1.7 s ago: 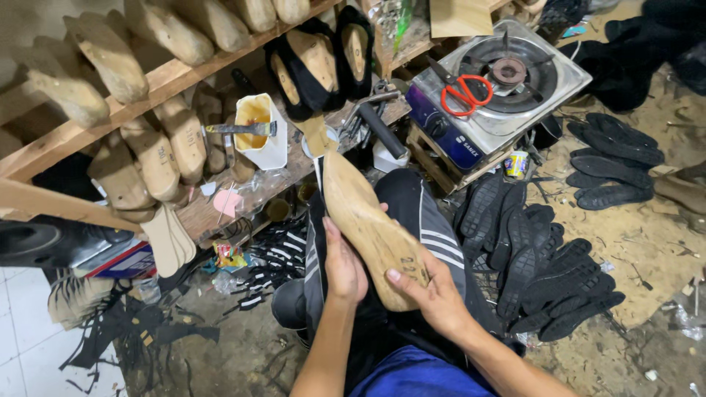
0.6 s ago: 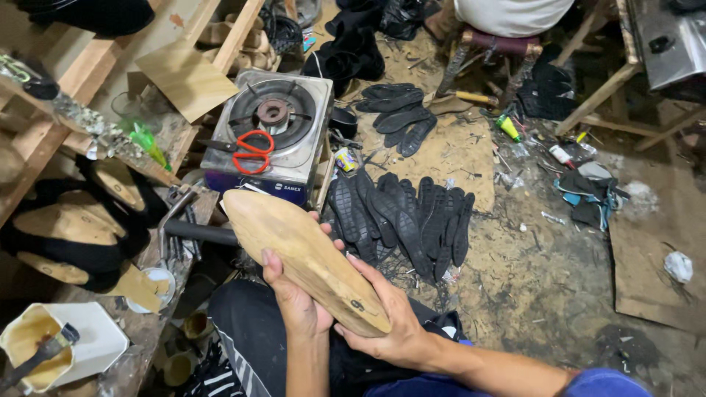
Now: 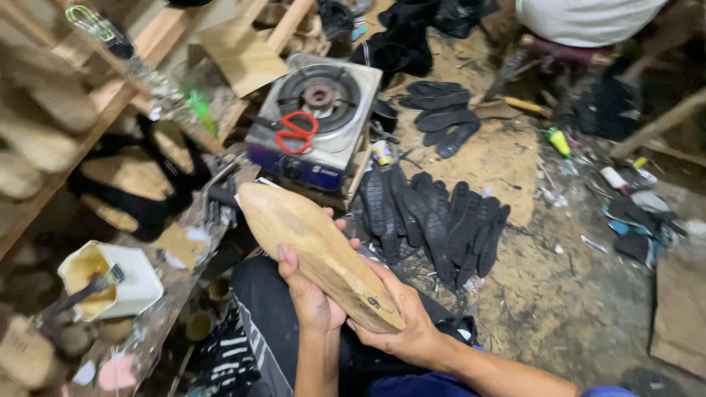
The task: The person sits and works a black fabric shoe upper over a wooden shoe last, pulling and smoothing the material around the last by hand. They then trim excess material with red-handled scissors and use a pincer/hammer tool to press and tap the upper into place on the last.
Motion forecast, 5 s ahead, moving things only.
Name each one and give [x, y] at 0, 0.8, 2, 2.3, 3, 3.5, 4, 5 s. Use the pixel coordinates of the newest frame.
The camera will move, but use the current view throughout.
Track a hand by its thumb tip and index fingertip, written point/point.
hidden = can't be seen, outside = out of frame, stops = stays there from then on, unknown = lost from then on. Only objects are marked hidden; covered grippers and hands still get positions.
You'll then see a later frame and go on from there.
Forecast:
wooden shoe last with insole: [318, 256] [263, 275] [205, 284] [207, 287] [240, 284] [245, 286] [235, 273] [263, 250]
left hand: [280, 250]/[324, 215] [214, 283]/[249, 239] [136, 302]/[177, 246] [143, 303]/[190, 247] [164, 316]/[196, 245] [173, 319]/[206, 246] [218, 282]/[226, 238] [270, 238]/[249, 210]
right hand: [350, 325]/[358, 258] [316, 329]/[306, 281] [289, 308]/[265, 270] [294, 318]/[267, 274] [322, 310]/[295, 283] [330, 312]/[297, 285] [317, 294]/[278, 276] [288, 244]/[270, 226]

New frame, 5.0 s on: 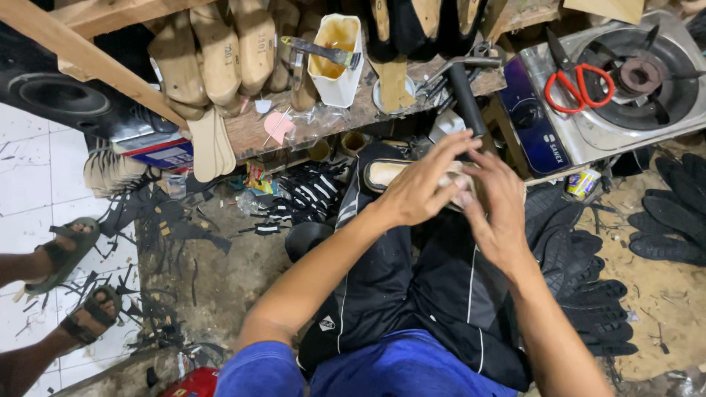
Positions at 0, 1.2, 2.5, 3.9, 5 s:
wooden shoe last with insole: [441, 182] [421, 183] [420, 184] [424, 181] [431, 183]
black-handled cobbler hammer: [462, 93] [462, 93] [462, 93] [472, 60] [466, 92]
left hand: [460, 181]/[471, 143] [387, 203]/[379, 169] [378, 200]/[370, 170] [379, 200]/[373, 169] [385, 197]/[376, 164]
right hand: [461, 199]/[467, 171] [424, 207]/[418, 179] [417, 109]/[415, 97] [440, 80]/[443, 78] [387, 160]/[380, 161]

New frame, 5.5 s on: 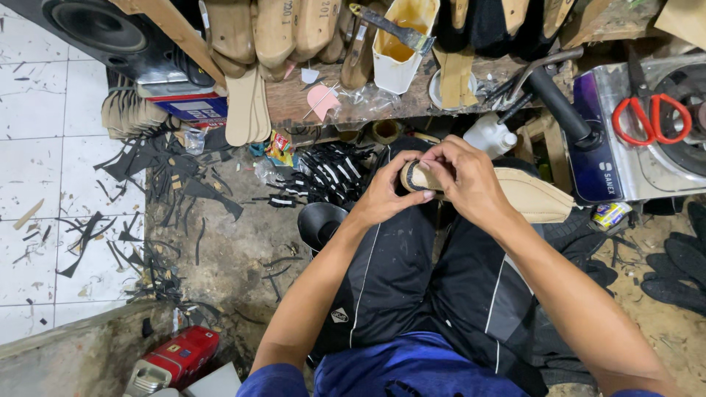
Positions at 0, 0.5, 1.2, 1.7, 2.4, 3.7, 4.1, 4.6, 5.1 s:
wooden shoe last with insole: [491, 191] [486, 188] [474, 195] [485, 190] [486, 188] [487, 190] [487, 190] [492, 190] [497, 190]
black-handled cobbler hammer: [554, 97] [554, 97] [554, 97] [561, 89] [477, 192] [479, 205] [482, 213] [533, 222] [536, 337]
left hand: [432, 198]/[427, 161] [429, 197]/[424, 160] [427, 199]/[424, 165] [431, 196]/[427, 160] [427, 196]/[425, 161] [427, 197]/[425, 162] [426, 197]/[424, 162] [430, 196]/[428, 162] [443, 208]/[467, 164]
right hand: [427, 164]/[429, 158] [424, 164]/[425, 157] [447, 162]/[435, 134] [549, 108]/[572, 75] [461, 204]/[468, 176] [450, 211]/[459, 196] [450, 217]/[456, 203] [466, 216]/[480, 186] [520, 336]/[521, 316]

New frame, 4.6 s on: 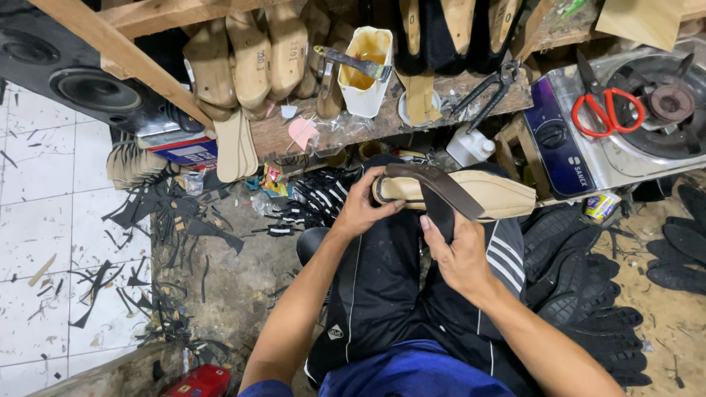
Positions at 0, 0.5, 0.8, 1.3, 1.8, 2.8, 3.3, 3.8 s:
wooden shoe last with insole: [457, 192] [458, 191] [471, 194] [487, 249] [469, 236] [460, 203] [447, 223] [436, 241]
black-handled cobbler hammer: [439, 206] [501, 322] [568, 353] stops
left hand: [401, 204]/[395, 173] [413, 214]/[426, 170] [478, 221]/[531, 184] [500, 234]/[503, 177] [470, 207]/[484, 166] [458, 173]/[483, 145] [449, 164]/[445, 153] [434, 181]/[435, 176]
right hand: [422, 216]/[431, 188] [504, 330]/[503, 310] [529, 328]/[535, 322] [458, 312]/[507, 271] [452, 302]/[493, 249] [471, 297]/[468, 240] [477, 262]/[475, 242] [601, 101]/[617, 83]

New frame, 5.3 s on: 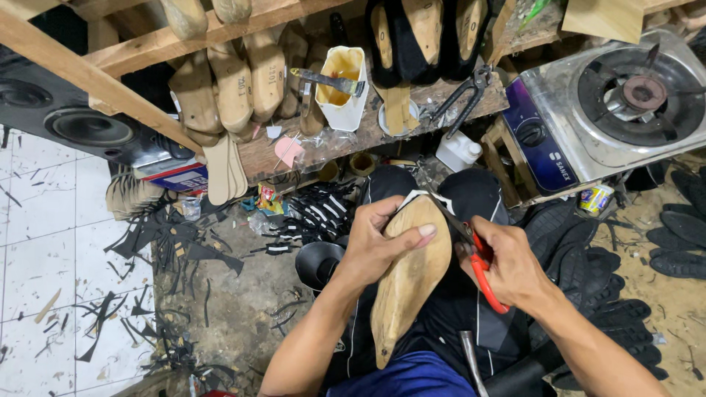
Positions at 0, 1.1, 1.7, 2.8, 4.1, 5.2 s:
wooden shoe last with insole: [410, 276] [418, 222] [398, 173] [309, 149] [342, 170] [399, 219]
red-handled scissors: [472, 248] [561, 246] [495, 221] [447, 250] [579, 116] [586, 115]
left hand: [430, 232]/[429, 219] [348, 191]/[343, 174] [428, 245]/[417, 208] [391, 210]/[372, 180] [393, 214]/[378, 191] [442, 239]/[445, 230]
right hand: [462, 254]/[478, 246] [512, 265]/[526, 244] [490, 224]/[468, 224] [431, 243]/[450, 249] [566, 122]/[584, 119] [460, 233]/[469, 236]

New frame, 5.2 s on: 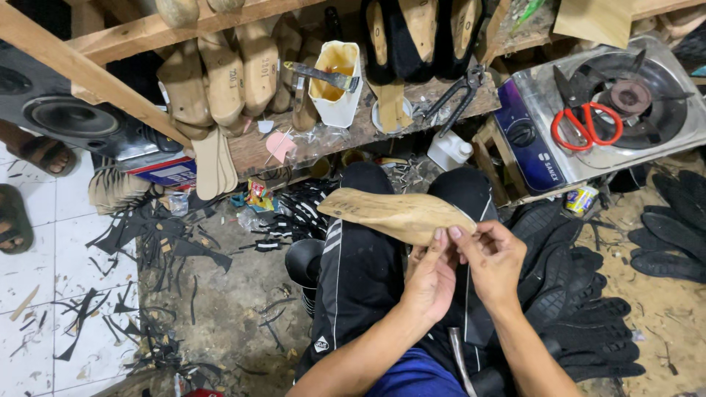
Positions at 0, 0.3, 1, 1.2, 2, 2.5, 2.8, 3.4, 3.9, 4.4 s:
wooden shoe last with insole: [397, 215] [416, 202] [418, 195] [428, 200] stops
black fabric shoe upper: [306, 261] [306, 261] [306, 261] [306, 261] [306, 261] [306, 261] [306, 261] [306, 261] [299, 249] [302, 248]
left hand: [440, 235]/[442, 227] [457, 256]/[461, 236] [474, 213]/[488, 174] [376, 192]/[356, 170] [352, 201]/[347, 191] [340, 180]/[318, 161] [264, 102]/[229, 64] [299, 220]/[292, 214] [305, 252]/[281, 258] [299, 259]/[295, 259]
right hand: [457, 230]/[465, 234] [475, 204]/[483, 208] [488, 199]/[488, 201] [487, 200]/[489, 203] [487, 200]/[487, 205] [491, 212]/[511, 199] [477, 235]/[483, 228] [493, 236]/[500, 233] [481, 232]/[489, 231] [474, 235]/[481, 233]

